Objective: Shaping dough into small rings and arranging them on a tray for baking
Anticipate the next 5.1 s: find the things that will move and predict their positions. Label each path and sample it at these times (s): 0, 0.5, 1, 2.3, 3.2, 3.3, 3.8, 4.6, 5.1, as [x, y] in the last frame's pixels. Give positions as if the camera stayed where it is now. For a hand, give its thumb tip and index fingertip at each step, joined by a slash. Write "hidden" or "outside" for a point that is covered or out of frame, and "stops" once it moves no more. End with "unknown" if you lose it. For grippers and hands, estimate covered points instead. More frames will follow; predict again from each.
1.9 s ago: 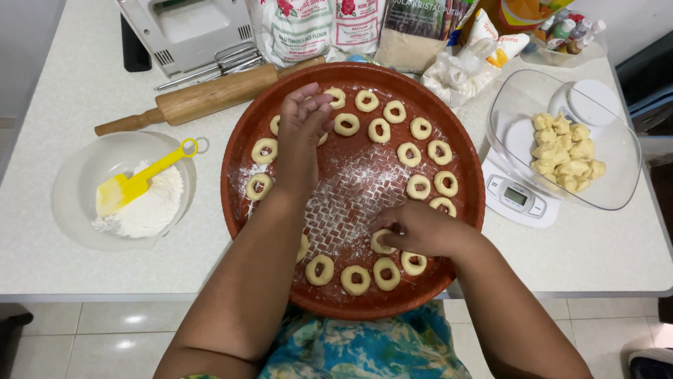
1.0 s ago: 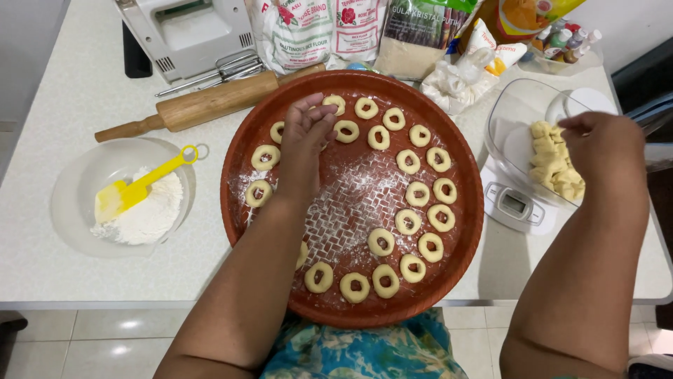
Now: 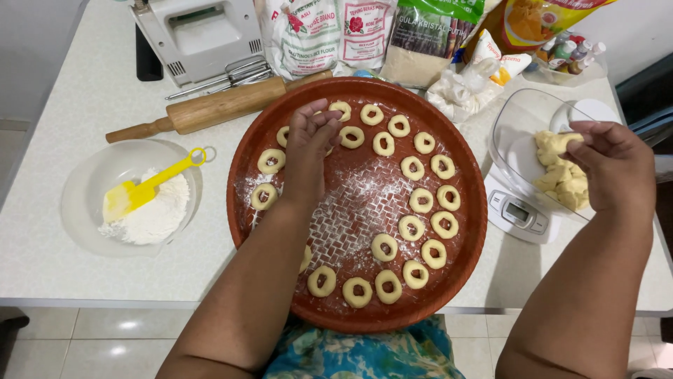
small piece of pale dough: [575, 154] [402, 127] [355, 135] [357, 139] [350, 137] [345, 136] [360, 134] [352, 134] [363, 136]
left hand: [332, 121]/[326, 104] [349, 126]/[366, 116] [353, 135]/[352, 109] [363, 142]/[363, 127] [349, 137]/[344, 126] [343, 132]/[338, 123] [360, 146]/[356, 125] [353, 137]/[351, 120] [360, 137]/[366, 122]
right hand: [572, 144]/[586, 131] [419, 124]/[420, 94] [376, 129]/[374, 106] [369, 135]/[367, 128] [356, 141]/[349, 124] [342, 151]/[343, 134] [369, 138]/[368, 120] [362, 144]/[356, 117] [374, 139]/[369, 136]

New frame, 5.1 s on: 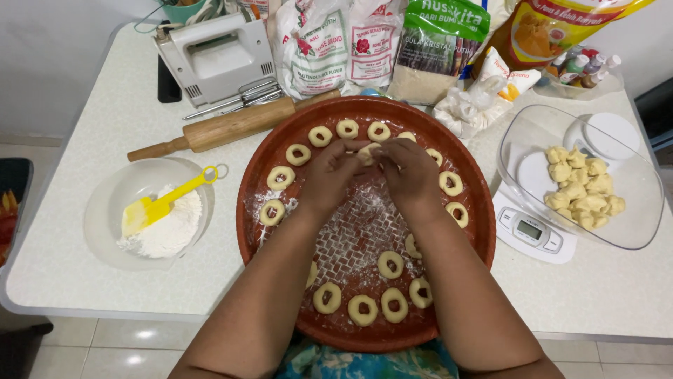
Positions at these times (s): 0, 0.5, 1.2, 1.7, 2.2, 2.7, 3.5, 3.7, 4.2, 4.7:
small piece of pale dough: [368, 154] [351, 150] [354, 153] [354, 156] [369, 155] [354, 151] [359, 154] stops
left hand: [365, 155]/[371, 141] [347, 153]/[352, 140] [353, 155]/[356, 142] [351, 152]/[348, 138] [369, 162]/[371, 147] [354, 155]/[359, 139] [358, 158]/[363, 142] [367, 157]/[367, 141] [353, 159]/[358, 141] [363, 158]/[361, 143]
right hand: [380, 156]/[374, 153] [363, 160]/[357, 155] [358, 160]/[354, 155] [360, 164]/[350, 145] [381, 154]/[377, 143] [365, 160]/[361, 156] [368, 160]/[363, 159] [372, 155]/[366, 154] [363, 157]/[368, 140] [363, 159]/[359, 152]

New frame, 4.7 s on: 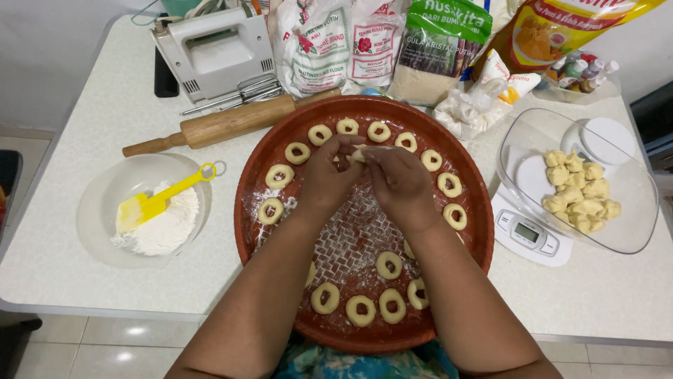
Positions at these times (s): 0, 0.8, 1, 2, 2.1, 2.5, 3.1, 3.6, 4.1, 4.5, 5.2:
left hand: [365, 158]/[363, 143] [352, 151]/[347, 141] [354, 151]/[346, 144] [365, 158]/[365, 142] [354, 155]/[353, 145] [355, 158]/[360, 139] [348, 152]/[345, 139] [358, 156]/[351, 142] [366, 159]/[370, 136] [372, 161]/[361, 144] [364, 148]/[365, 136]
right hand: [364, 159]/[360, 152] [355, 167]/[357, 142] [361, 159]/[359, 155] [369, 156]/[367, 149] [360, 162]/[357, 144] [361, 158]/[365, 141] [346, 164]/[349, 154] [360, 159]/[350, 147] [373, 156]/[375, 147] [369, 163]/[365, 151] [366, 158]/[371, 138]

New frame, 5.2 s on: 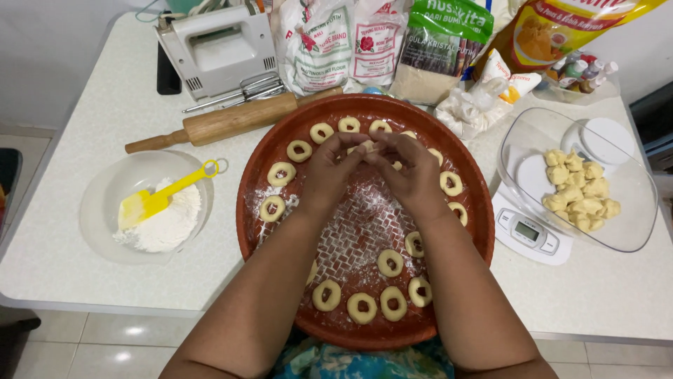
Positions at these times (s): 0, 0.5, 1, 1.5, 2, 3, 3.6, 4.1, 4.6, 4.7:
left hand: [365, 146]/[366, 134] [363, 146]/[366, 134] [371, 149]/[374, 131] [372, 147]/[379, 134] [360, 141]/[371, 137] [364, 143]/[376, 145] [357, 135]/[372, 140] [376, 152]/[375, 135] [374, 152]/[358, 131] [376, 149]/[367, 137]
right hand: [367, 156]/[372, 135] [364, 161]/[372, 148] [384, 143]/[383, 139] [378, 149]/[381, 144] [374, 157]/[375, 138] [381, 148]/[379, 150] [387, 141]/[379, 147] [372, 158]/[377, 132] [372, 154]/[371, 132] [370, 154]/[371, 133]

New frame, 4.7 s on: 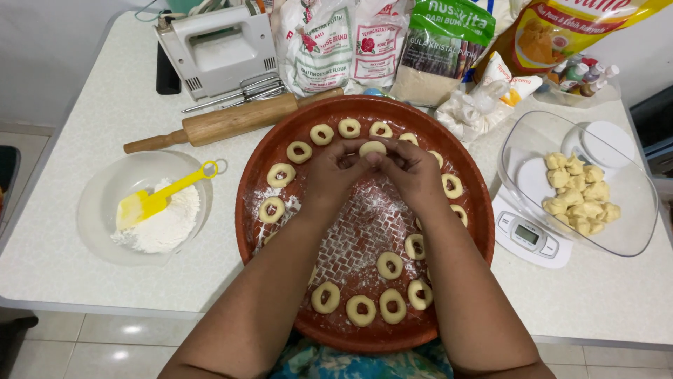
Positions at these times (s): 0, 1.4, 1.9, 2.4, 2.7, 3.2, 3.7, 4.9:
small piece of pale dough: [372, 151] [380, 152] [371, 159] [380, 157] [372, 158] [381, 157] [376, 160] [369, 164]
left hand: [377, 153]/[368, 140] [379, 165]/[381, 155] [354, 143]/[368, 125] [363, 145]/[385, 148] [353, 136]/[371, 128] [363, 144]/[378, 154] [359, 144]/[372, 143] [343, 135]/[366, 135]
right hand: [371, 157]/[372, 136] [380, 161]/[376, 135] [375, 166]/[373, 127] [388, 162]/[394, 115] [372, 165]/[379, 122] [387, 156]/[406, 110] [381, 163]/[398, 106] [373, 172]/[384, 114]

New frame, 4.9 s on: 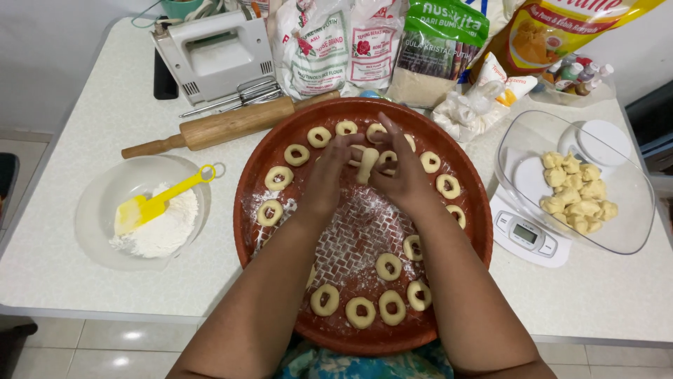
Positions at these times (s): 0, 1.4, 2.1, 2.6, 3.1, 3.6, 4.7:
small piece of pale dough: [367, 165] [379, 162] [379, 163] [373, 157] [383, 158] [374, 161] [374, 162]
left hand: [340, 138]/[364, 137] [357, 144]/[372, 167] [347, 140]/[375, 161] [377, 163]/[373, 156] [377, 157]/[380, 168] [374, 158]/[368, 138] [377, 166]/[374, 166]
right hand: [372, 173]/[382, 116] [382, 152]/[421, 104] [387, 160]/[411, 110] [374, 170]/[371, 164] [387, 151]/[384, 150] [369, 173]/[365, 154] [377, 162]/[375, 141]

